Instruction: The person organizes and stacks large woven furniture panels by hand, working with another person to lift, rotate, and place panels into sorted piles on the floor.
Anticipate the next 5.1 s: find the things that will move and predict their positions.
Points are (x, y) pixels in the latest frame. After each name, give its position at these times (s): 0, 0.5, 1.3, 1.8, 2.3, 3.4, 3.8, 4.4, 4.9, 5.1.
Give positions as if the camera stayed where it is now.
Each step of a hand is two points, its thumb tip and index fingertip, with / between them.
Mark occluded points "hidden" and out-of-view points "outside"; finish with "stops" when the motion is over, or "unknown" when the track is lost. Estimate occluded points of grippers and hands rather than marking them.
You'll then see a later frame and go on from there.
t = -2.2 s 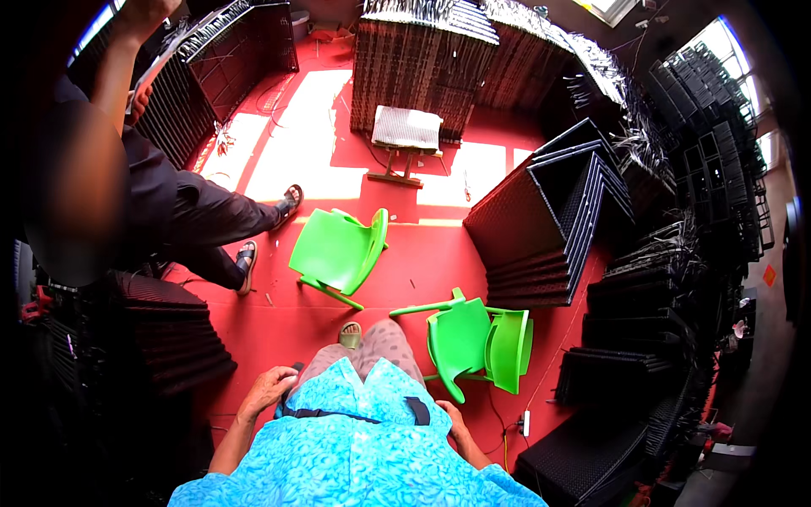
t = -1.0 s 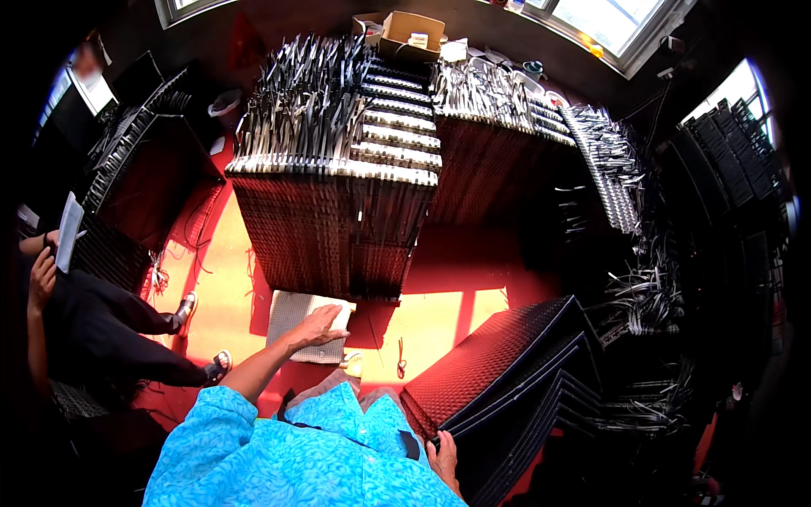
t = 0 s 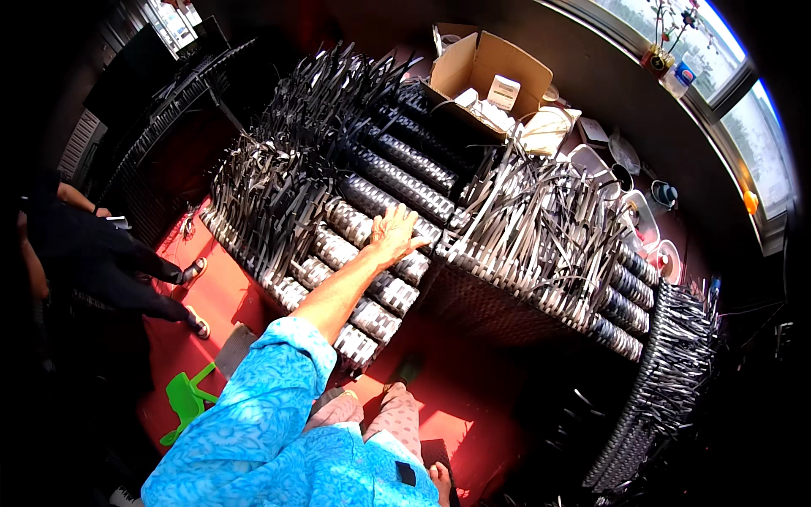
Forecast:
woven rattan panel: (281, 298) (281, 298) (281, 298) (231, 348) (172, 334) (172, 334) (172, 334) (172, 334) (172, 353) (175, 364)
left hand: (425, 243)/(414, 211) (331, 421)/(327, 399) (334, 441)/(328, 441) (270, 405)/(246, 418) (270, 458)/(270, 457) (273, 481)/(279, 480) (277, 485)/(282, 484) (248, 483)/(253, 482) (210, 468)/(216, 468) (169, 433)/(173, 431)
right hand: (432, 464)/(436, 461) (449, 457)/(450, 453) (460, 375)/(461, 360) (350, 387)/(349, 365) (375, 410)/(377, 388) (311, 411)/(307, 398) (357, 401)/(357, 389) (288, 419)/(288, 411) (141, 371)/(126, 350) (144, 370)/(134, 354)

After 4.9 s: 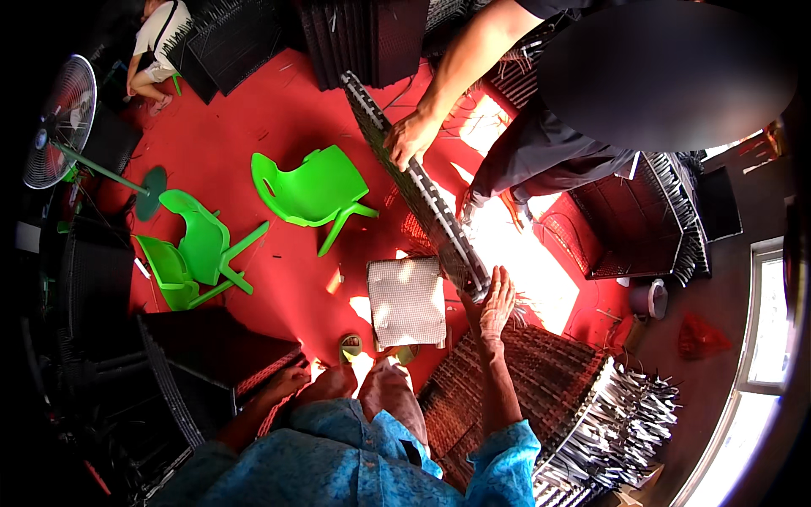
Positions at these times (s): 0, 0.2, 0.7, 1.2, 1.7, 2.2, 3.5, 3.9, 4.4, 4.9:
woven rattan panel: (418, 190) (398, 182) (398, 213) (383, 197) (382, 194) (387, 195) (404, 187) (406, 183) (406, 171) (412, 166)
left hand: (307, 377)/(306, 376) (344, 318)/(345, 312) (407, 172)/(403, 175) (400, 163)/(396, 168) (398, 159)/(395, 163) (403, 154)/(398, 163) (422, 149)/(404, 151) (412, 150)/(398, 150) (389, 115)/(376, 131) (403, 134)/(388, 131)
right hand: (461, 289)/(499, 263) (447, 260)/(471, 233) (446, 245)/(463, 225) (448, 245)/(461, 226) (451, 245)/(462, 224) (451, 244)/(464, 224) (454, 234)/(471, 218) stops

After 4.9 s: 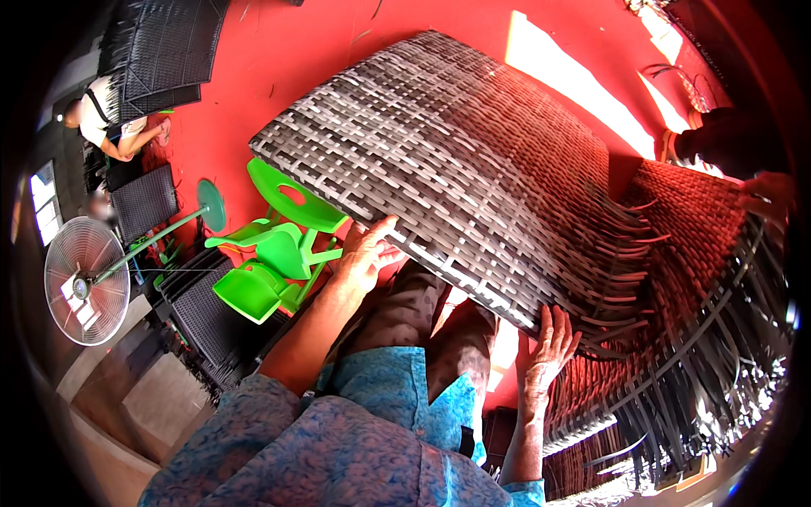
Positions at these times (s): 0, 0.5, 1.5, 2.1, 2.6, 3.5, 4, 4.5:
woven rattan panel: (450, 177) (462, 176) (427, 174) (433, 194) (439, 209) (461, 452) stops
left hand: (393, 218)/(374, 216) (387, 190)/(386, 193) (303, 164)/(316, 159) (413, 240)/(419, 228) (419, 267)/(420, 246) outside outside outside
right hand: (523, 326)/(548, 303) (531, 356)/(531, 347) (479, 282)/(497, 269) (533, 367)/(550, 356) (548, 455)/(559, 464) (527, 398)/(542, 394) (529, 394)/(541, 386) (523, 374)/(534, 367)

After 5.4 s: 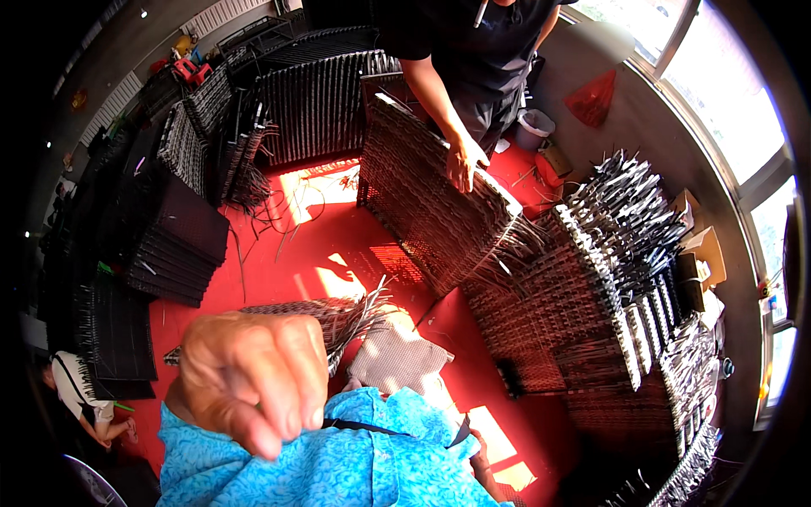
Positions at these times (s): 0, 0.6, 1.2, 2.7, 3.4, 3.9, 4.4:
left hand: (302, 435)/(314, 410) (347, 364)/(349, 363) (321, 394)/(316, 388) (320, 400)/(323, 394) (315, 410)/(316, 405) (314, 411)/(315, 406) (316, 400)/(317, 396)
right hand: (463, 438)/(469, 428) (461, 436)/(462, 427) (457, 441)/(458, 433) (451, 434)/(450, 427) stops

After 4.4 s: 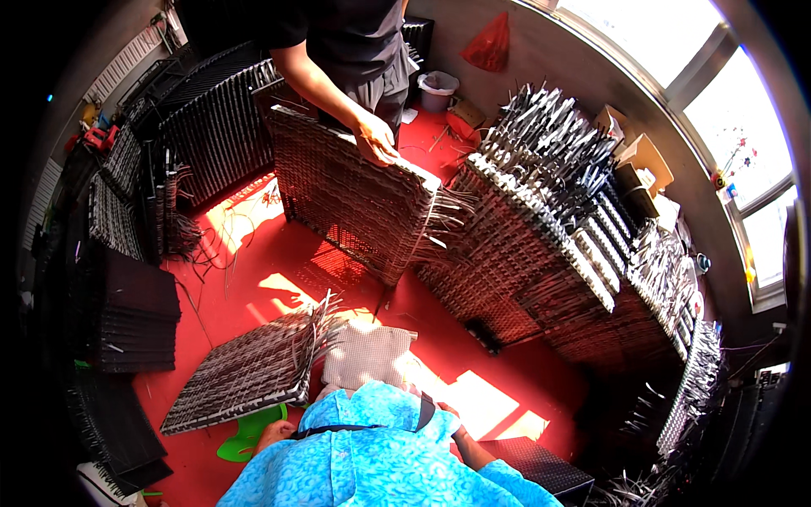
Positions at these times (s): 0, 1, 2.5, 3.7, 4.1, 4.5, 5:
large woven rattan panel: (513, 260) (513, 260) (513, 260) (513, 260) (563, 243) (558, 251) (552, 253)
left hand: (293, 429)/(292, 425) (291, 391)/(290, 388) (362, 387)/(364, 384) (370, 388)/(371, 385) (383, 400)/(384, 398) (390, 406)/(391, 405) (394, 429)/(391, 428)
right hand: (433, 407)/(428, 401) (499, 377)/(525, 366) (561, 338)/(572, 326) (561, 311)/(574, 296) (579, 268)/(592, 252) (580, 280)/(594, 260) (587, 277)/(591, 263)

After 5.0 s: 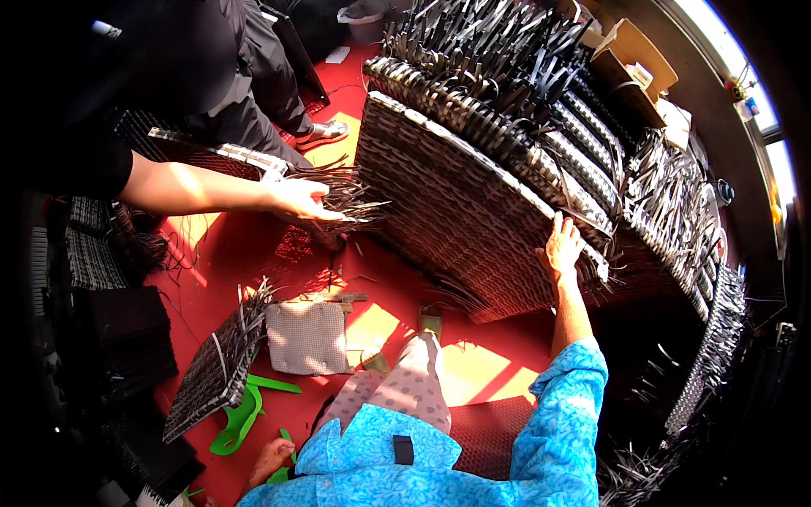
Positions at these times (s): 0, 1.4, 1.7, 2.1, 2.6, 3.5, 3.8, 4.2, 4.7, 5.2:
large woven rattan panel: (463, 209) (412, 226) (413, 234) (418, 240) (431, 244) (431, 250) (430, 250) (431, 251) (429, 255) (386, 301)
left hand: (292, 447)/(292, 444) (375, 395)/(374, 390) (375, 354)/(375, 351) (412, 285)/(409, 279) (453, 260)/(438, 248) (456, 285)/(447, 277) (457, 313)/(453, 306) (454, 335)/(452, 330) (448, 349)/(448, 345) (423, 350)/(398, 341)
right hand: (552, 229)/(556, 208) (531, 245)/(535, 215) (529, 239)/(535, 224) (526, 248)/(534, 233) (530, 249)/(535, 236) (524, 255)/(531, 240) (525, 257)/(534, 237) (528, 258)/(534, 237) (524, 262)/(534, 241) (469, 358)/(476, 322)

